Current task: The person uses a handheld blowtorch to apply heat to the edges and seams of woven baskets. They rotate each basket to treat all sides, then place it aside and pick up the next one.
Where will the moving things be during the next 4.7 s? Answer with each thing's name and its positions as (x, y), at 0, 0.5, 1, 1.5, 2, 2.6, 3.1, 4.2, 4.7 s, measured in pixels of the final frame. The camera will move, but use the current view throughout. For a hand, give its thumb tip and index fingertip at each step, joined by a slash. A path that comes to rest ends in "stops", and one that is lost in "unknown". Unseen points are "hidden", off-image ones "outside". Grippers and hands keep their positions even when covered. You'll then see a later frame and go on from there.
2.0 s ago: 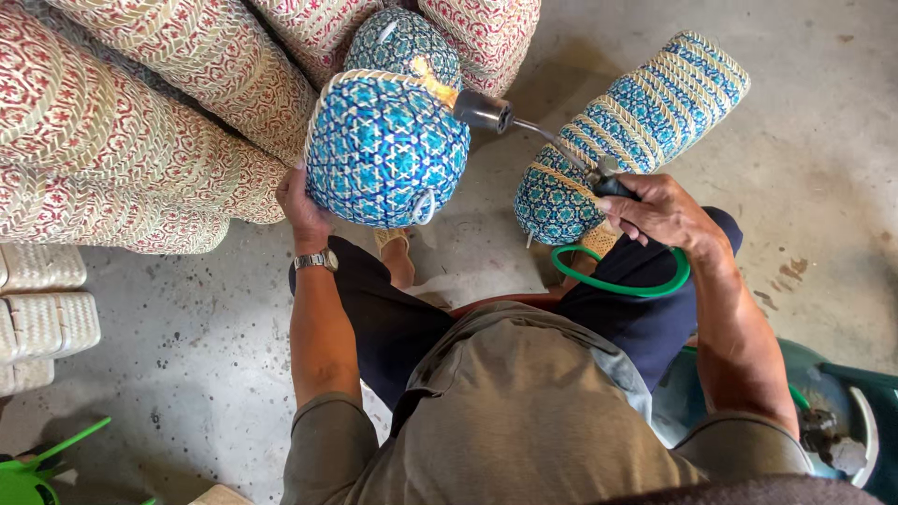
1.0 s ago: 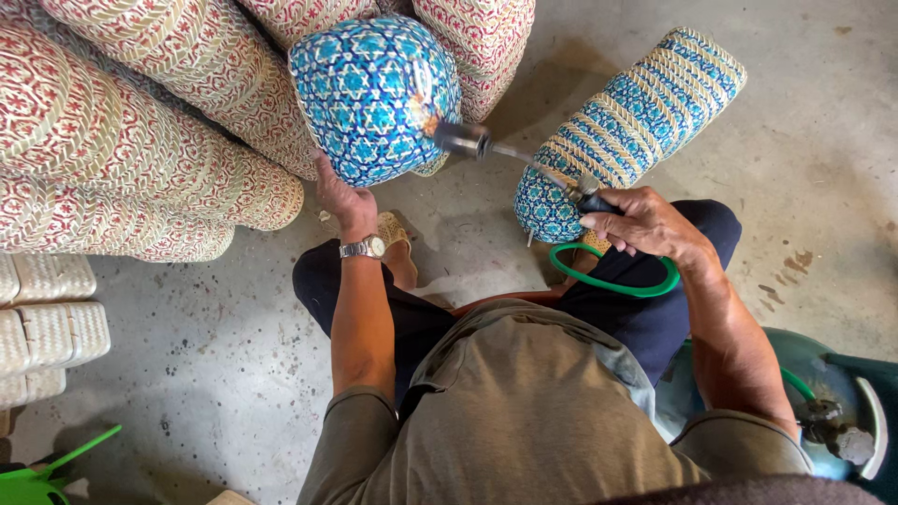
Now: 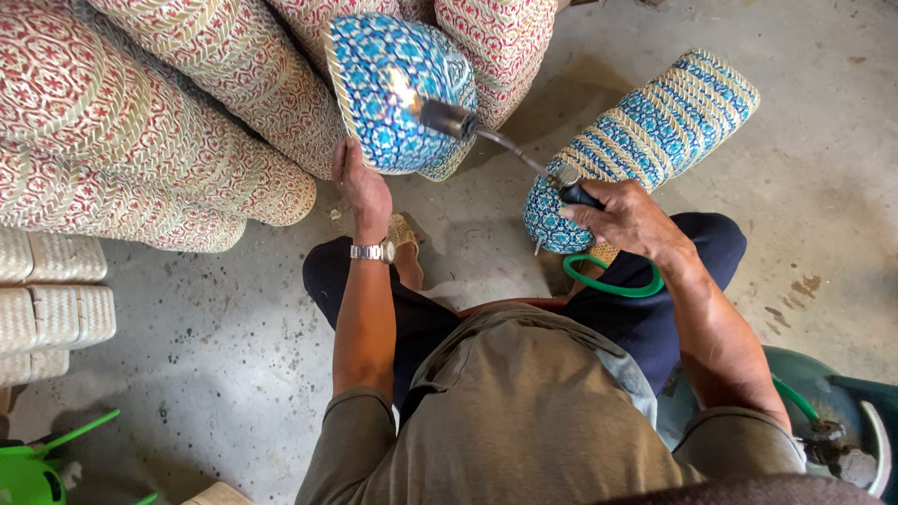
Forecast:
gas blowtorch: (514, 149) (545, 169) (544, 104) (528, 157) (519, 125) (527, 171) (515, 120) (490, 78) (520, 84)
blue woven basket: (398, 93) (372, 90) (395, 109) (357, 93) (412, 115) (367, 102) (364, 112) (388, 132) (390, 128)
left hand: (349, 141)/(355, 137) (315, 145)/(323, 132) (309, 138)/(318, 132) (300, 150)/(307, 136) (357, 157)/(362, 148) (327, 148)/(330, 132) (392, 180)/(388, 169) (402, 233)/(408, 213) (419, 228)/(422, 208)
right hand: (564, 219)/(569, 211) (595, 217)/(601, 227) (604, 167)/(605, 177) (584, 216)/(586, 223) (577, 183)/(582, 185) (582, 217)/(586, 224) (569, 193)/(571, 179) (532, 133)/(546, 139) (548, 164)/(566, 164)

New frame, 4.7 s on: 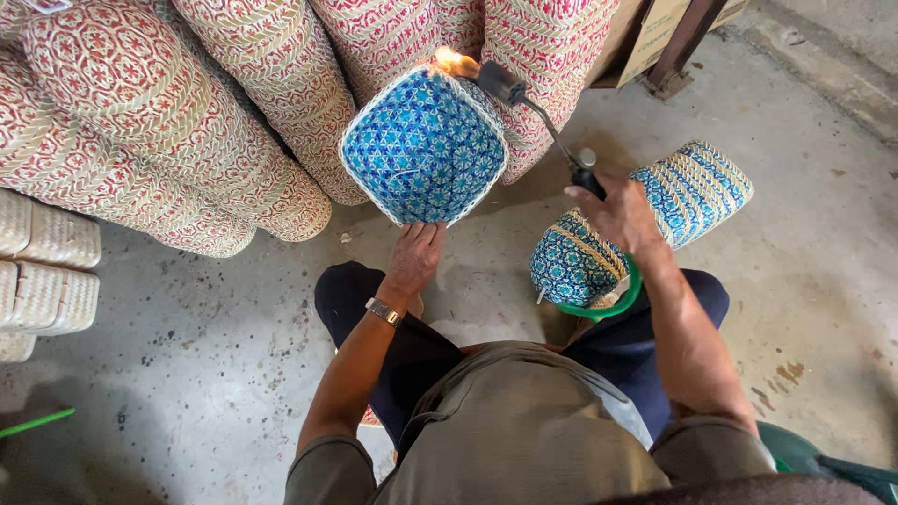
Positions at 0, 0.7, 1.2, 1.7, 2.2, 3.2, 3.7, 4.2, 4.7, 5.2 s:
gas blowtorch: (547, 122) (589, 129) (593, 131) (478, 215) (493, 212) (506, 210) (501, 205) (545, 187) (543, 174) (527, 203)
blue woven basket: (424, 147) (505, 219) (479, 198) (458, 173) (409, 151) (384, 160) (428, 163) (409, 149) (428, 170) (453, 168)
left hand: (437, 242)/(442, 223) (474, 239)/(452, 207) (437, 239)/(443, 233) (433, 231)/(427, 219) (401, 219)/(385, 207) (398, 226)/(371, 220) (426, 230)/(407, 219) (384, 207)/(364, 193) (391, 205)/(385, 195) (410, 201)/(405, 192)
right hand: (565, 194)/(581, 196) (569, 200)/(592, 197) (589, 189)/(598, 197) (515, 250)/(524, 244) (531, 257)/(544, 253) (541, 257)/(558, 255) (536, 248)/(546, 241) (571, 244)/(584, 252) (568, 225)/(580, 240) (552, 245)/(563, 243)

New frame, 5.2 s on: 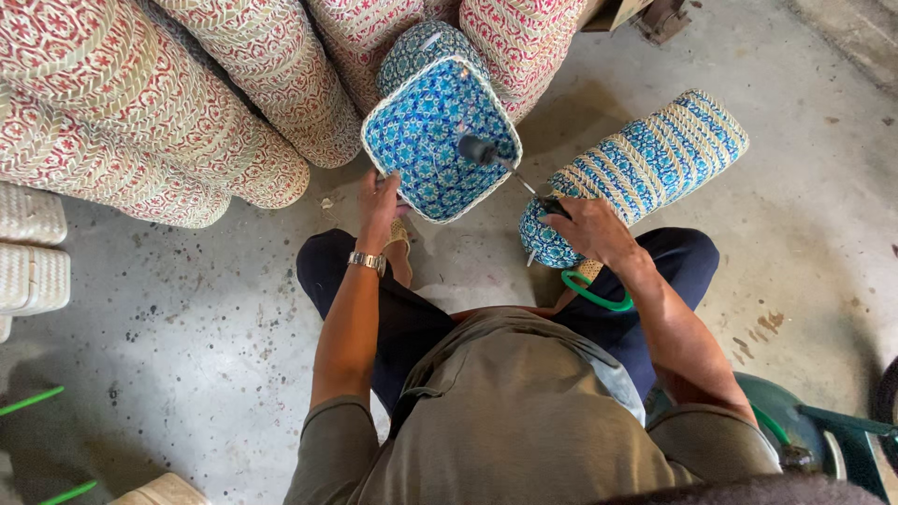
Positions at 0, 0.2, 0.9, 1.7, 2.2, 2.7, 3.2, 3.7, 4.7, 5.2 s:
gas blowtorch: (519, 177) (477, 164) (484, 194) (466, 174) (564, 159) (544, 180) (553, 86) (551, 80) (495, 171) (734, 124)
blue woven basket: (441, 139) (462, 145) (464, 145) (445, 155) (388, 137) (351, 117) (452, 145) (468, 161) (367, 135) (403, 110)
left hand: (396, 176)/(391, 166) (415, 175)/(418, 170) (420, 182)/(416, 170) (394, 176)/(395, 173) (328, 145)/(326, 136) (321, 165)/(324, 157) (434, 209)/(434, 199) (474, 250)/(473, 226) (324, 161)/(321, 147) (336, 136)/(339, 122)
right hand: (545, 221)/(557, 218) (519, 215)/(526, 206) (519, 228)/(528, 222) (505, 215)/(513, 207) (602, 218)/(604, 237) (593, 227)/(595, 242) (516, 172)/(560, 158) (524, 157)/(548, 158) (545, 220)/(551, 225) (703, 192)/(690, 207)

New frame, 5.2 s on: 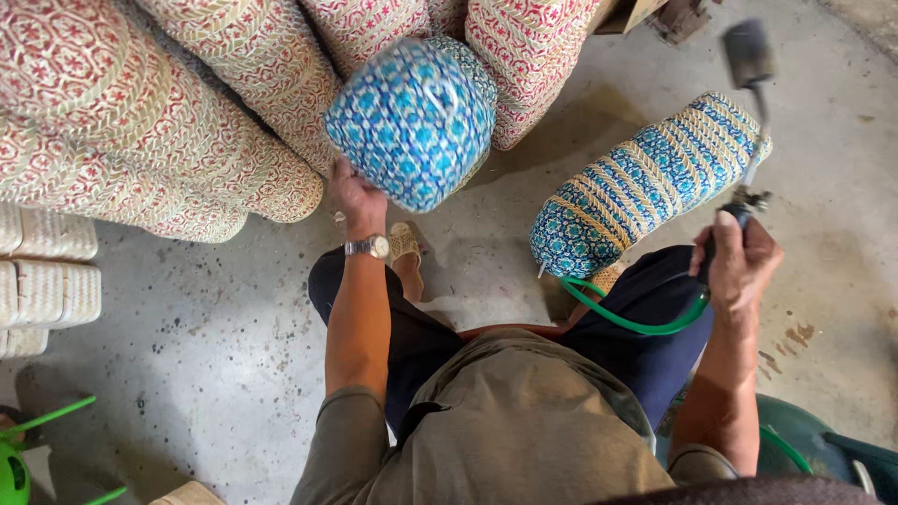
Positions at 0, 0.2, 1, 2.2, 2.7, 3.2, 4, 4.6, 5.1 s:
gas blowtorch: (761, 140) (819, 157) (786, 160) (787, 160) (807, 164) (816, 169) (828, 168) (833, 171) (831, 162)
blue woven basket: (408, 123) (414, 76) (423, 72) (432, 62) (425, 54) stops
stack of nested blue baskets: (595, 216) (595, 216) (595, 216) (595, 216) (595, 216) (602, 187) (583, 162) (577, 162) (547, 172)
left hand: (341, 150)/(344, 135) (351, 97)/(353, 83) (372, 81)/(382, 69) (459, 88)/(415, 29) (498, 120)/(469, 91) (597, 247)/(610, 206) (560, 208)/(558, 166) (633, 206)/(663, 183) (588, 214)/(583, 212)
right hand: (726, 212)/(711, 228) (763, 226)/(745, 230) (742, 220)/(726, 220) (738, 219)/(726, 219) (752, 220)/(745, 216) (759, 220)/(749, 216) (762, 222)/(757, 215) (759, 227)/(758, 216) (762, 217)/(757, 211)

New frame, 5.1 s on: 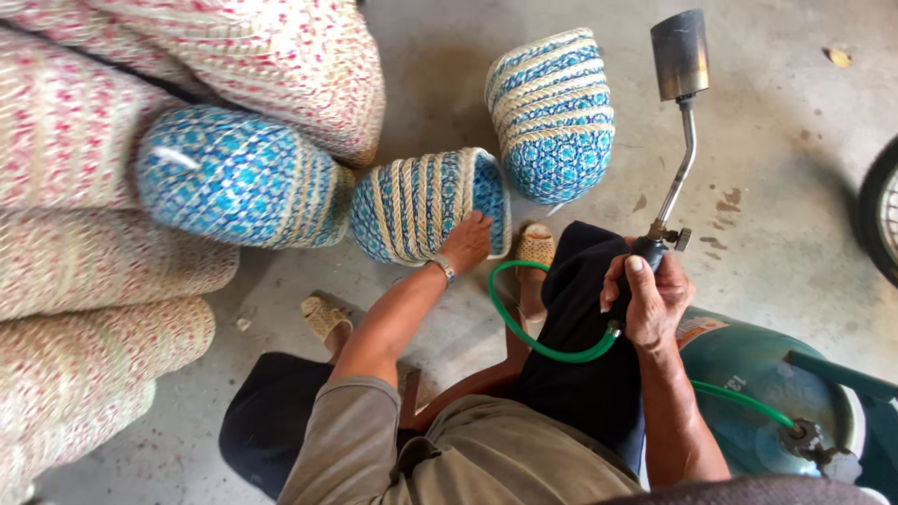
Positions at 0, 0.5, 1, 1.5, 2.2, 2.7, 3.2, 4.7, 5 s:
gas blowtorch: (685, 166) (656, 182) (491, 238) (471, 202) (506, 204) (419, 234) (508, 211) (498, 215) (427, 255)
stack of nested blue baskets: (425, 208) (426, 274) (394, 324) (362, 365) (329, 444) stops
blue woven basket: (487, 203) (374, 256) (343, 317) (302, 352) (301, 356) (328, 314) (301, 332) (292, 314) (225, 344)
blue woven basket: hidden hidden hidden hidden hidden (392, 437) (429, 353) outside outside
blue woven basket: hidden hidden hidden hidden hidden hidden (355, 379) (302, 382) (302, 382)
left hand: (483, 244)/(478, 241) (418, 278)/(399, 296) (399, 307)/(388, 329) (377, 359)/(382, 367) (345, 392)/(351, 385) (397, 332)/(400, 324) (354, 359)/(360, 349) (306, 358)/(316, 345) (174, 382)/(164, 353)
right hand: (637, 257)/(631, 243) (613, 261)/(608, 271) (484, 313)/(489, 315) (452, 276)/(484, 271) (489, 259)/(509, 261) (411, 320)/(457, 295) (479, 276)/(506, 277) (491, 285)/(509, 279) (484, 340)/(490, 327)

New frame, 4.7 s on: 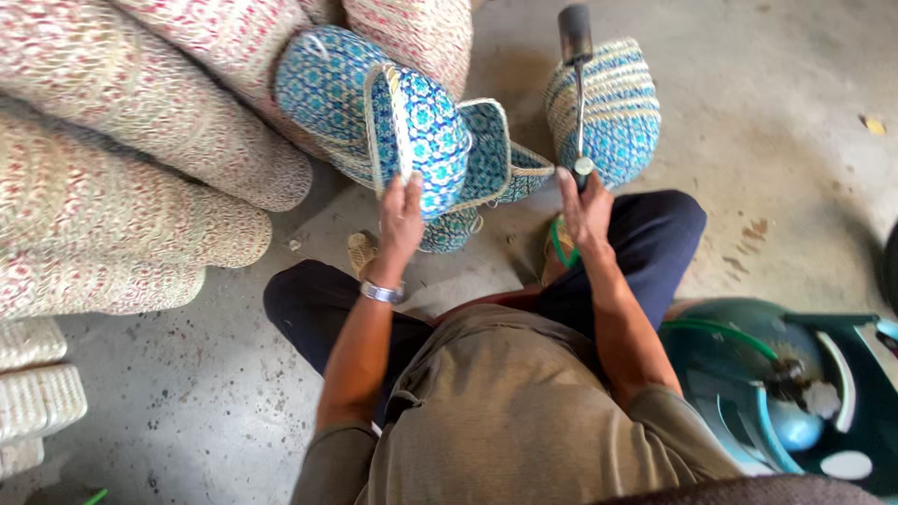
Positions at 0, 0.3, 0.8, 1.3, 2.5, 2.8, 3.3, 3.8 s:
gas blowtorch: (579, 112) (527, 111) (470, 147) (482, 141) (456, 168) (468, 144) (482, 129) (505, 104)
blue woven basket: (415, 140) (371, 139) (312, 156) (286, 156) (269, 106) (278, 108) (313, 119) (342, 131)
left hand: (417, 176)/(420, 180) (333, 152)/(328, 136) (229, 156)/(236, 179) (180, 183)/(208, 174) (246, 182)/(259, 151) (241, 182)/(251, 157) (245, 164)/(268, 173) (281, 160)/(293, 171)
right hand: (562, 173)/(575, 177) (557, 190)/(560, 189) (529, 197)/(542, 184) (537, 192)/(553, 186) (501, 216)/(518, 211) (517, 201)/(529, 191) (529, 179)/(547, 179) (538, 135)/(562, 145)

